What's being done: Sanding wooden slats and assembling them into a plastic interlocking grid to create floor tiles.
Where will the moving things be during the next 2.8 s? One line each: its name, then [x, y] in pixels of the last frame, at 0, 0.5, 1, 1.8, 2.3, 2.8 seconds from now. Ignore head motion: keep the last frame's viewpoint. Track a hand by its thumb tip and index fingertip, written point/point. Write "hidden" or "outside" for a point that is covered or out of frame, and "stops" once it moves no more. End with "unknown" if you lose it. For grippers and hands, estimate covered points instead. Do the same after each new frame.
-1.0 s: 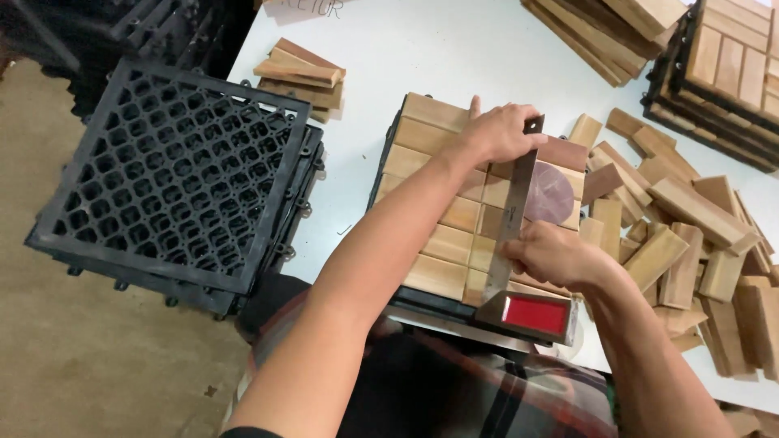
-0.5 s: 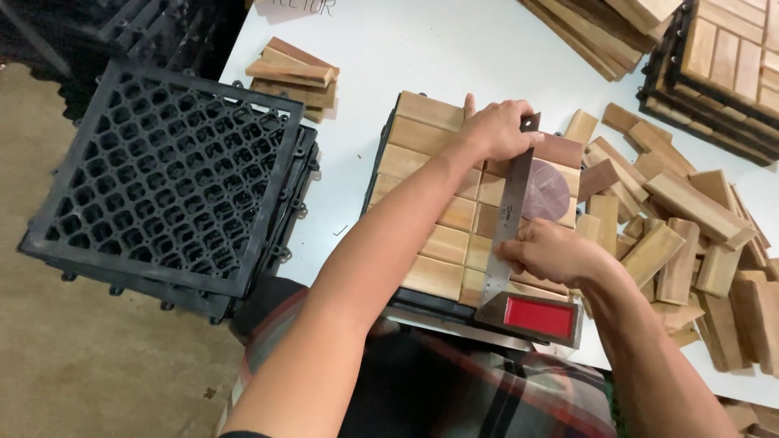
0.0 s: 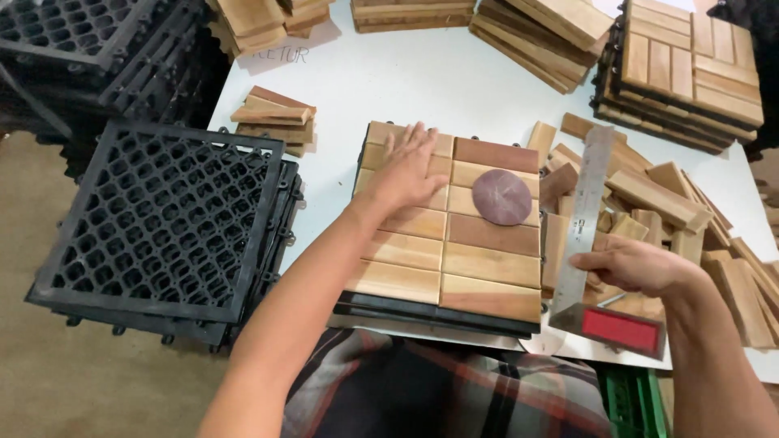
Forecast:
metal try square with red handle: [582, 259] [550, 339] stops
round purple sanding disc: [502, 197] [502, 197] [502, 187] [558, 275] stops
wooden slat tile on black plastic grid base: [446, 220] [446, 220] [446, 220] [441, 228] [443, 226] [445, 171]
left hand: [446, 179]/[435, 127] [381, 153]/[340, 137] [383, 184]/[352, 170] [344, 310]/[376, 238] [372, 265]/[404, 246] [369, 230]/[412, 195]
right hand: [573, 258]/[601, 281] [533, 211]/[544, 195] [517, 211]/[513, 203] [494, 351]/[513, 277] [508, 304]/[483, 285] [493, 242]/[474, 232]

